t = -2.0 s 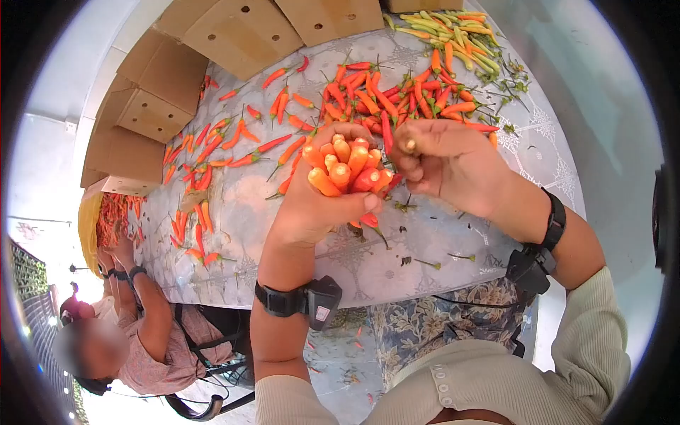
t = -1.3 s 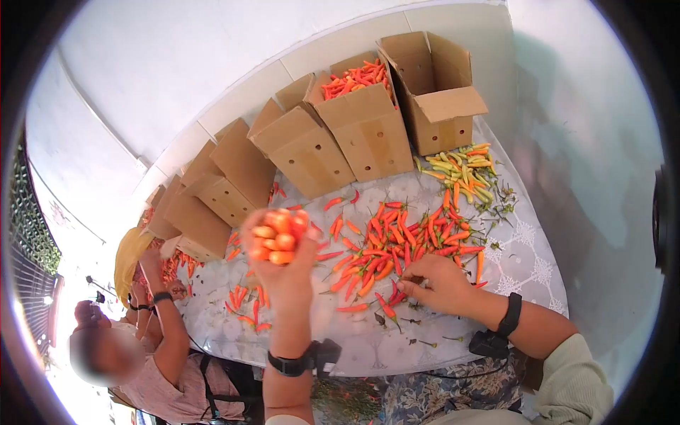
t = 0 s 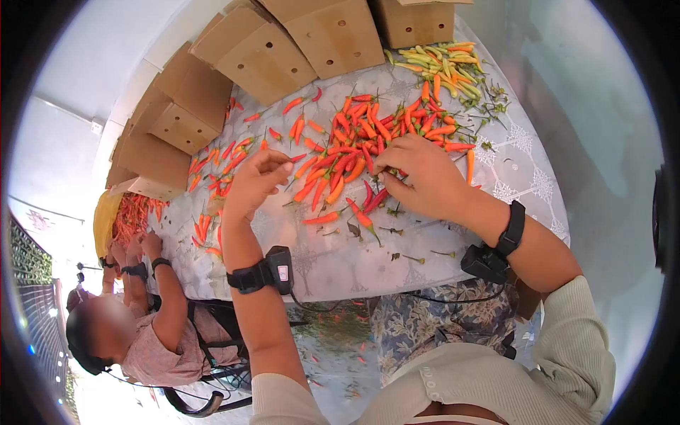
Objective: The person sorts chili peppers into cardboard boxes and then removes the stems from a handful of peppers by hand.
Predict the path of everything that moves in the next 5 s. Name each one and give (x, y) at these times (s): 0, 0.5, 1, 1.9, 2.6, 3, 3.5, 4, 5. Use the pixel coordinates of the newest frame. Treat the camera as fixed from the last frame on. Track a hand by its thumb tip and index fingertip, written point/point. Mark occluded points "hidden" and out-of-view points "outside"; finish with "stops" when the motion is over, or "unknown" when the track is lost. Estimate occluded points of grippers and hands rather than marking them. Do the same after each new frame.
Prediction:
small bunch of orange chilies: hidden hidden (363, 189) (372, 176) (314, 159) (343, 169) (342, 172) (348, 171) (351, 170)
long red chili with stem: (375, 202) (375, 202) (375, 202) (375, 202) (375, 202) (375, 202) (380, 200) (417, 226) (417, 226)
left hand: (291, 166)/(288, 162) (332, 179)/(325, 173) (376, 188)/(363, 172) (377, 185)/(373, 173) (329, 160)/(332, 155) (358, 173)/(348, 156) (358, 177)/(352, 168) (365, 176)/(362, 167) (352, 173)/(358, 161)
right hand: (388, 178)/(386, 171) (383, 174)/(387, 171) (374, 175)/(379, 174) (376, 159)/(390, 174) (387, 153)/(388, 160) (379, 184)/(383, 180) (381, 167)/(384, 147) (375, 168)/(382, 164) (380, 147)/(384, 160)

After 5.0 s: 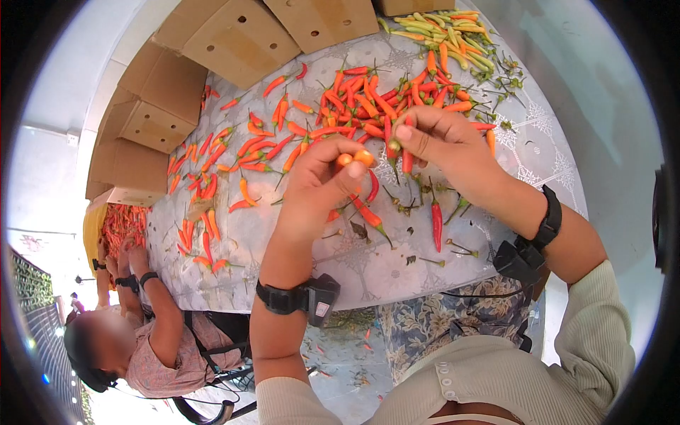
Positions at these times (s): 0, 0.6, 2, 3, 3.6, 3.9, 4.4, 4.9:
small bunch of orange chilies: (354, 160) (306, 151) (349, 168) (288, 175) (327, 189) (338, 183) stops
orange-red chili: (369, 215) (361, 212) (372, 164) hidden hidden hidden hidden hidden
orange chili: hidden hidden hidden (330, 184) (358, 188) (371, 185) (380, 180) (375, 178)
left hand: (357, 165)/(362, 148) (322, 147)/(323, 145) (375, 173)/(369, 156) (326, 183)/(314, 157) (364, 196)/(357, 179) (382, 192)/(367, 178) (388, 194)/(374, 179) (382, 190)/(374, 177)
right hand: (393, 129)/(396, 146) (399, 224)/(371, 223) (384, 158)/(390, 159) (412, 126)/(408, 117) (385, 165)/(391, 152) (381, 179)/(392, 172) (383, 167)/(395, 171) (386, 155)/(391, 169)

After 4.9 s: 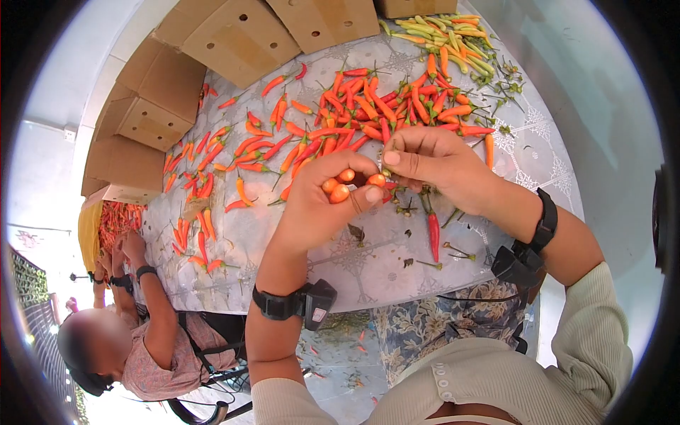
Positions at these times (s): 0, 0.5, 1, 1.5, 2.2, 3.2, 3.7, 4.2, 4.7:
small bunch of orange chilies: (340, 186) (304, 161) (288, 157) (312, 180) (339, 174) (346, 188) (339, 181) (344, 185) (347, 186)
small curved red chili: (380, 201) (380, 201) (372, 170) (381, 163) hidden hidden hidden hidden hidden
orange chili: hidden hidden (324, 190) (337, 170) (378, 170) (380, 189) (372, 178) (379, 183) (383, 183)
left hand: (382, 192)/(374, 179) (332, 150)/(329, 153) (308, 145)/(311, 153) (338, 184)/(321, 173) (373, 175)/(363, 159) (375, 199)/(376, 180) (366, 191)/(362, 167) (373, 196)/(370, 177) (376, 198)/(369, 180)
right hand: (387, 157)/(391, 172) (404, 153)/(403, 138) (404, 169)/(401, 159) (405, 164)/(402, 154) (395, 171)/(395, 163) (388, 170)/(392, 191) (390, 168)/(384, 175) (399, 168)/(396, 162) (401, 172)/(404, 166)

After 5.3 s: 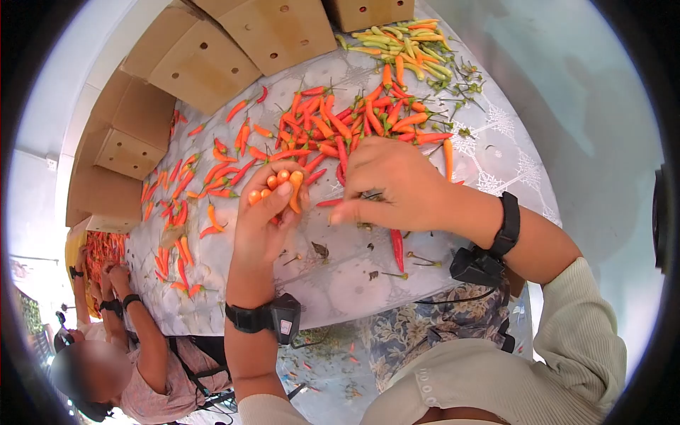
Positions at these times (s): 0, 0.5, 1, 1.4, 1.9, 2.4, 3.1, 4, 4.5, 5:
small bunch of orange chilies: (275, 188) (273, 185) (274, 184) (265, 183) (300, 192) (305, 197) (273, 186) (275, 189) (294, 191) (299, 193)
slender red chili: (330, 203) (327, 200) (316, 224) stops
orange-red chili: hidden hidden hidden (318, 195) (324, 189) (332, 195) (286, 187) hidden hidden hidden
plump orange chili: hidden hidden hidden hidden hidden hidden hidden (311, 176) (318, 183) (325, 183)
left hand: (282, 184)/(296, 171) (288, 180)/(289, 168) (296, 182)/(290, 173) (288, 172)/(277, 164) (332, 200)/(320, 182) (334, 205)/(325, 185) (307, 188)/(288, 170) (309, 181)/(289, 169) (328, 195)/(312, 184) (331, 196)/(315, 187)
right hand: (348, 211)/(361, 199) (365, 151)/(352, 140) (365, 158)/(357, 148) (350, 182)/(344, 171) (342, 191)/(342, 180) (336, 182)/(338, 186) (355, 145)/(344, 132) (329, 174)/(330, 164) (329, 171)/(336, 165) (333, 164)/(340, 156)

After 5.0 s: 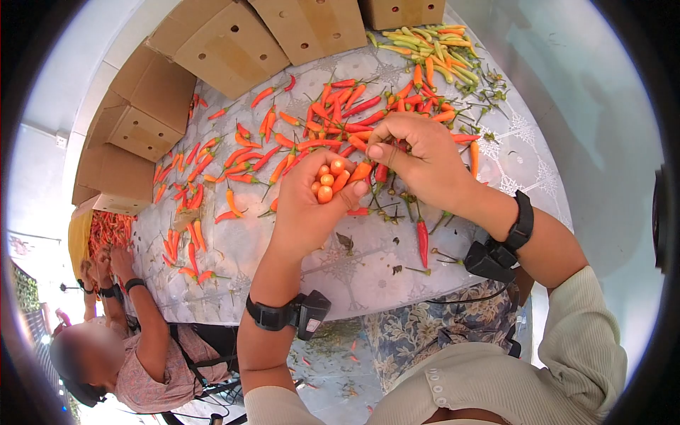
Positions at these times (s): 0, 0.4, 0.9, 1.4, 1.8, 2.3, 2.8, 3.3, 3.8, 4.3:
small bunch of orange chilies: (333, 180) (334, 183) (337, 187) (335, 182) (329, 181) (337, 182) (334, 180) (305, 167) (310, 168) (317, 172)
plump orange chili: (360, 172) (362, 177) (362, 185) (359, 177) (356, 174) (362, 175) (361, 174) (319, 159) hidden hidden
left hand: (366, 186)/(350, 176) (368, 189)/(353, 176) (373, 197)/(359, 177) (370, 190)/(353, 168) (366, 185)/(346, 164) (374, 184)/(357, 170) (364, 183)/(350, 166) (331, 163)/(318, 149) (336, 161)/(329, 153) (346, 166)/(338, 152)
right hand: (371, 153)/(377, 147) (376, 142)/(382, 135) (401, 110)/(403, 105) (379, 182)/(377, 164) (380, 173)/(377, 161) (382, 173)/(392, 166) (387, 165)/(388, 161) (398, 130)/(388, 121) (399, 146)/(390, 138) (372, 184)/(375, 173)

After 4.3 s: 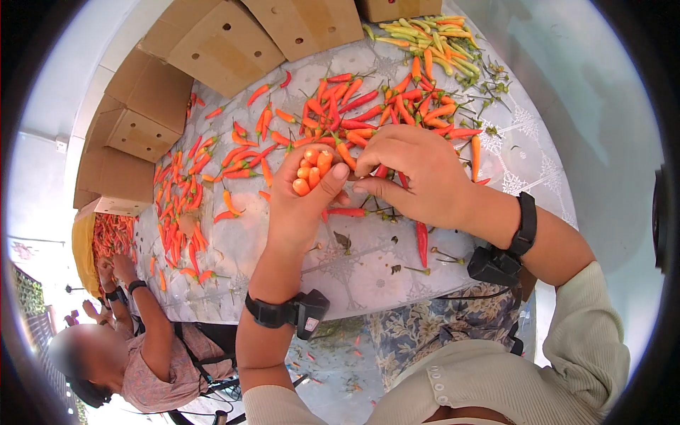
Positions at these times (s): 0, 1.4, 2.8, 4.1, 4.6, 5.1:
small bunch of orange chilies: (311, 171) (325, 174) (306, 168) (331, 181) (338, 191) (338, 194)
yellow-orange chili: (345, 155) (358, 168) (353, 145) (363, 164) (375, 178) (375, 185)
left hand: (340, 165)/(332, 150) (356, 172)/(353, 164) (336, 158)/(325, 145) (364, 183)/(349, 167) (373, 198)/(360, 176) (374, 202)/(364, 181)
right hand: (367, 183)/(370, 172) (379, 159)/(385, 154) (381, 136)/(380, 125) (367, 141)/(374, 141) (370, 148)/(381, 163) (371, 148)/(376, 166)

